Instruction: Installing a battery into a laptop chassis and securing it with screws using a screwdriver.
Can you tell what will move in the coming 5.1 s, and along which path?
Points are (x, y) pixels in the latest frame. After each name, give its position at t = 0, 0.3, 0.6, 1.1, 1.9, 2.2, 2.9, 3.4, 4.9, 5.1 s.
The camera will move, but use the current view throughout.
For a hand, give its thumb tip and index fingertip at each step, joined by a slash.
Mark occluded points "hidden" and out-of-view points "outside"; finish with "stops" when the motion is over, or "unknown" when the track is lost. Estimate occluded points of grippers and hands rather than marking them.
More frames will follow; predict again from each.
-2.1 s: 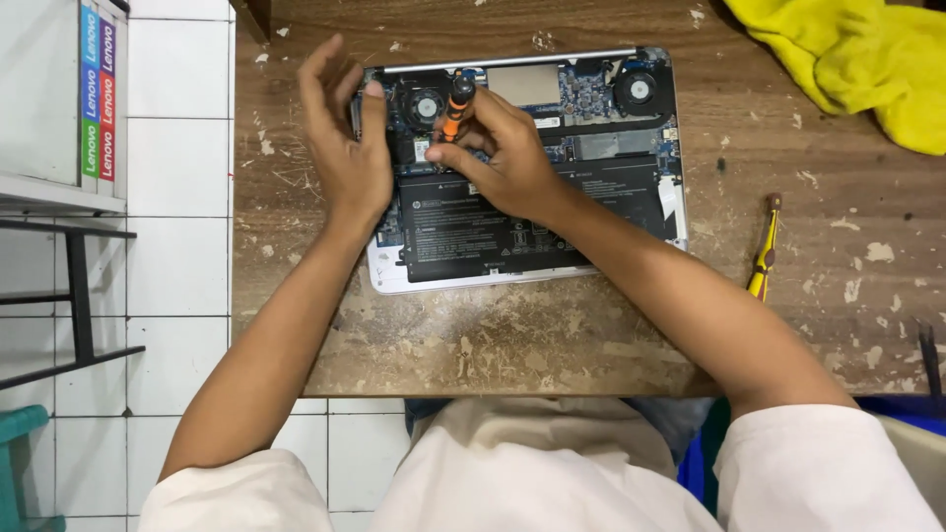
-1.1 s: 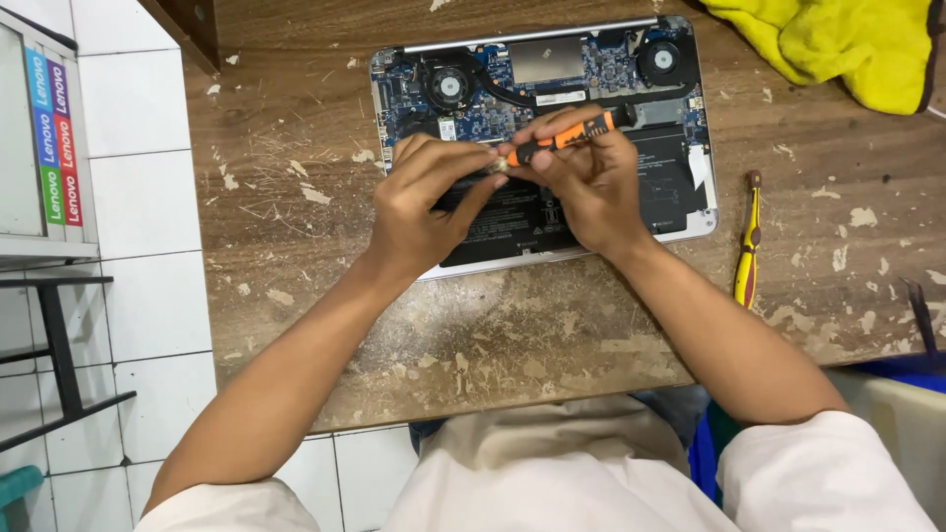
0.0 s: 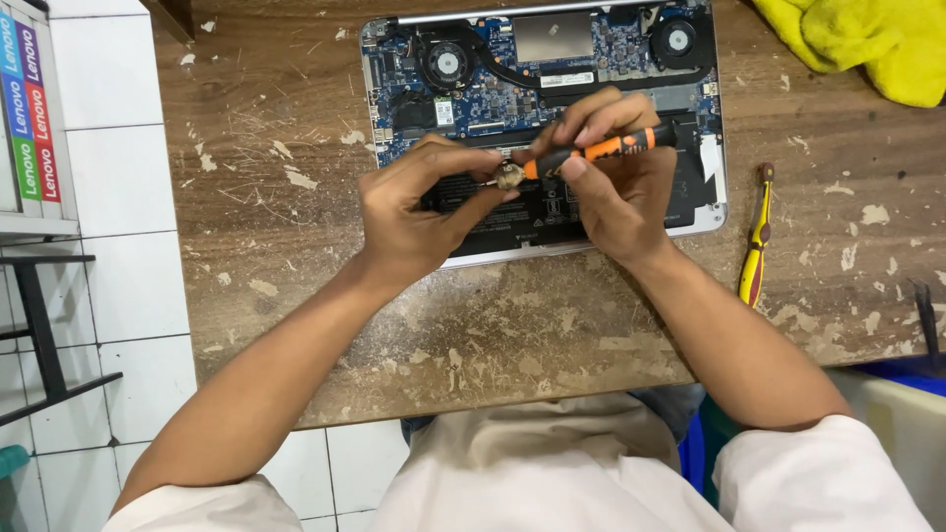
orange and black screwdriver: (591, 152) (586, 154) (591, 147) (576, 143) (608, 116) (602, 119) (517, 174) (431, 207) (430, 200) (422, 196)
left hand: (515, 193)/(493, 160) (495, 181)/(490, 158) (496, 177)/(496, 167) (492, 163)/(490, 153) (498, 170)/(494, 154) (496, 172)/(492, 156) (414, 145)/(416, 126) (377, 177)/(389, 169) (436, 228)/(423, 206) (448, 231)/(415, 221)
right hand: (569, 159)/(583, 140) (564, 165)/(588, 131) (567, 161)/(593, 133) (556, 147)/(577, 135) (591, 123)/(604, 109) (585, 128)/(600, 110) (506, 192)/(566, 121) (437, 225)/(442, 181) (414, 224)/(436, 214) (413, 223)/(435, 221)

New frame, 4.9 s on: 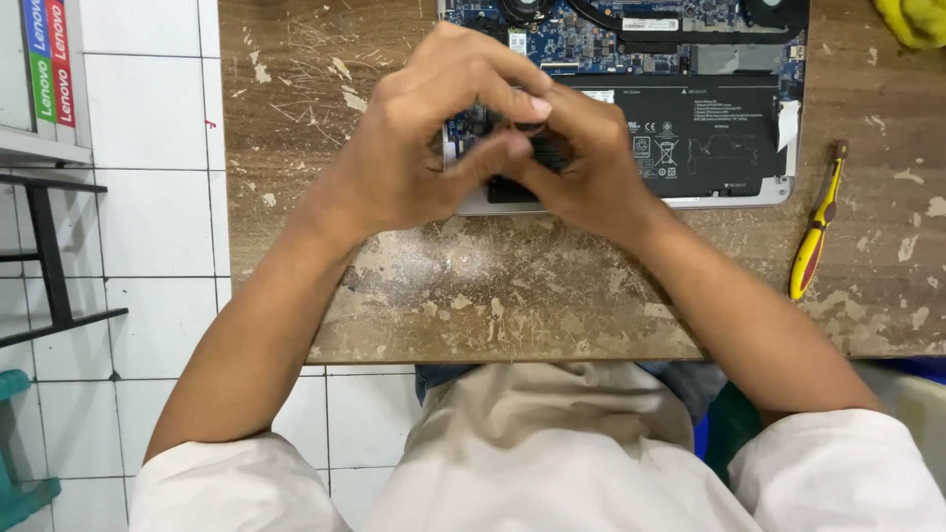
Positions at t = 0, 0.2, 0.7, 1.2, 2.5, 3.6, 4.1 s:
orange and black screwdriver: (520, 124) (511, 120) (507, 128) (655, 97) (911, 231) (885, 210) (910, 202)
left hand: (535, 146)/(525, 121) (542, 154)/(511, 139) (528, 141)/(508, 136) (573, 143)/(588, 71) (819, 229)/(830, 221) (773, 181)/(776, 180) (760, 200)/(772, 181)
right hand: (489, 156)/(512, 147) (488, 155)/(513, 153) (476, 173)/(488, 148) (616, 127)/(648, 74) (869, 239)/(944, 215) (857, 211)/(918, 200) (880, 205)/(945, 195)

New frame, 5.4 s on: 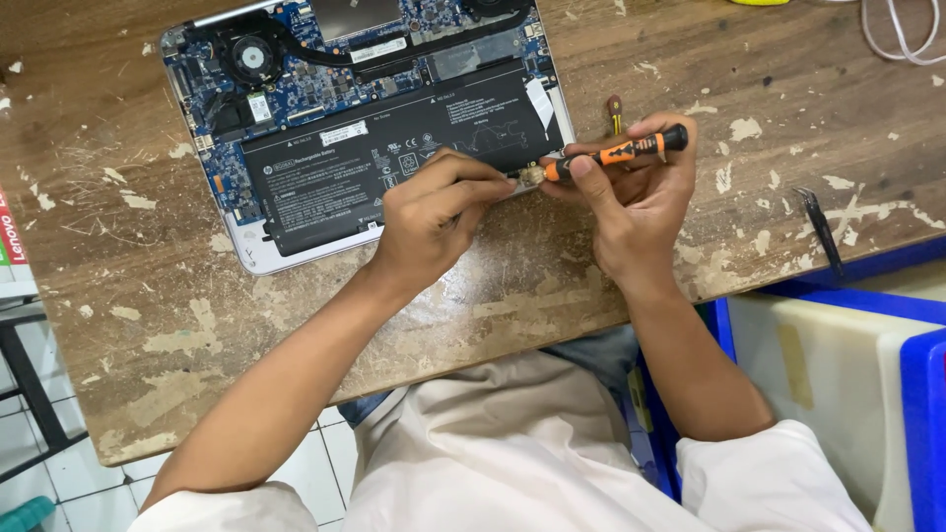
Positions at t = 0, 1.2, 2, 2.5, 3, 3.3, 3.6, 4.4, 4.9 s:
orange and black screwdriver: (609, 157) (584, 11) outside outside (498, 23) (499, 14) (497, 10) (483, 17) (503, 10)
left hand: (497, 181)/(514, 190) (522, 204)/(504, 69) (501, 194)/(520, 131) stops
right hand: (582, 157)/(634, 132) outside (509, 34)/outside (494, 42)/outside (470, 69)/outside (470, 60)/outside (478, 58)/outside (471, 60)/outside (482, 58)/outside

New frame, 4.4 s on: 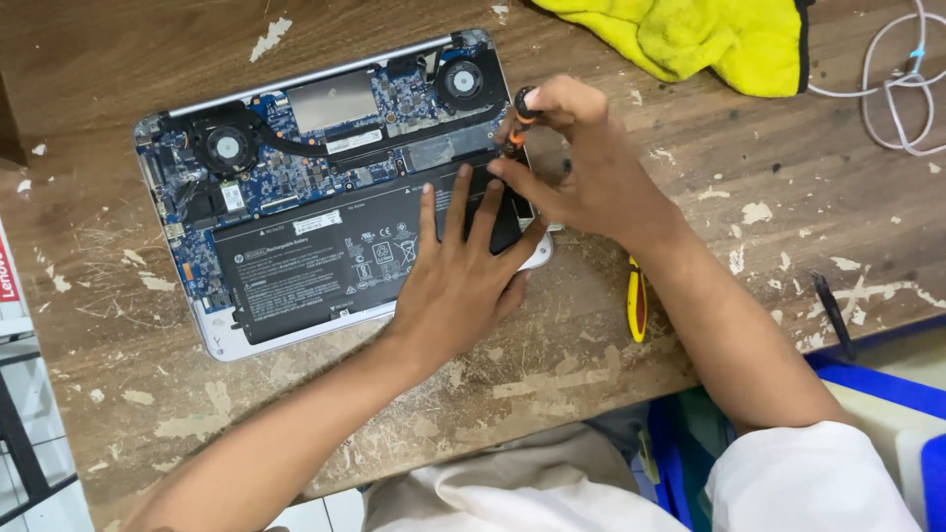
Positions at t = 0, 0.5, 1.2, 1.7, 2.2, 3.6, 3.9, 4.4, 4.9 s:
orange and black screwdriver: (519, 127) (539, 123) (543, 143) (525, 164) (525, 158) (422, 217) (414, 235) (447, 215) (445, 214)
left hand: (523, 277)/(543, 217) (528, 276)/(544, 218) (363, 80)/(320, 18) unknown
right hand: (502, 160)/(540, 110) (513, 158)/(555, 103) (512, 164)/(589, 108) (499, 185)/(566, 124) (503, 174)/(565, 118) (396, 240)/(446, 150) (392, 253)/(424, 196) (415, 231)/(481, 167) (411, 232)/(476, 175)

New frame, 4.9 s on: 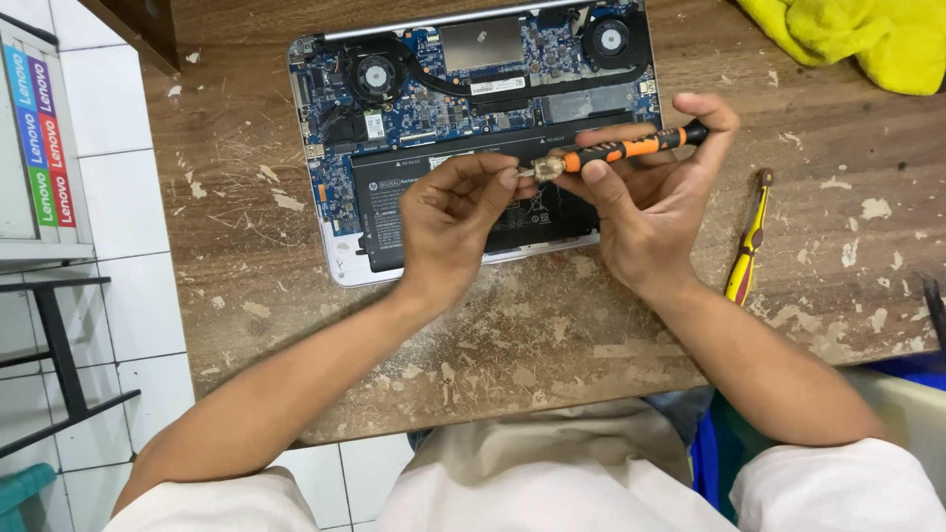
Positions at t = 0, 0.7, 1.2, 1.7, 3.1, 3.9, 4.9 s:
orange and black screwdriver: (630, 149) (647, 148) (650, 150) (655, 153) (475, 242) (459, 240) (478, 226)
left hand: (516, 185)/(515, 167) (522, 195)/(522, 169) (520, 199)/(524, 173) (519, 198)/(525, 174) (434, 254)/(455, 206) (483, 289)/(461, 211) (431, 237)/(462, 201)
right hand: (589, 164)/(673, 112) (599, 159)/(697, 104) (602, 164)/(694, 114) (603, 169)/(695, 121) (475, 256)/(492, 218) (463, 272)/(464, 229) (463, 257)/(453, 201)

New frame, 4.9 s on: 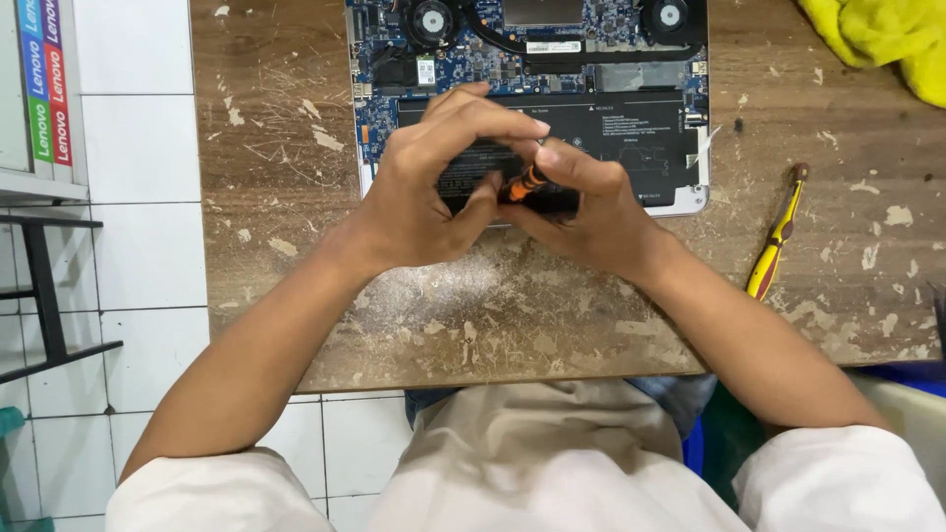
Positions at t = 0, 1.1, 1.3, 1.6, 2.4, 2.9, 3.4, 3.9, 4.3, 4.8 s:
orange and black screwdriver: (526, 179) (519, 187) (523, 187) (624, 130) (629, 150) (627, 147) (655, 124) (660, 124) (696, 122) (766, 171)
left hand: (492, 174)/(535, 134) (484, 182)/(520, 164) (480, 159)/(506, 152) (529, 205)/(537, 175) (548, 188)/(547, 181) (536, 176)/(534, 175) (534, 175)/(530, 148) (539, 178)/(537, 158) (561, 196)/(559, 163) (609, 257)/(627, 199)
right hand: (505, 211)/(508, 148) (498, 219)/(536, 166) (507, 218)/(548, 165) (582, 154)/(705, 76) (577, 169)/(691, 110) (573, 167)/(682, 103) (617, 135)/(713, 77) (615, 137)/(721, 75) (641, 144)/(784, 63) (711, 195)/(838, 147)

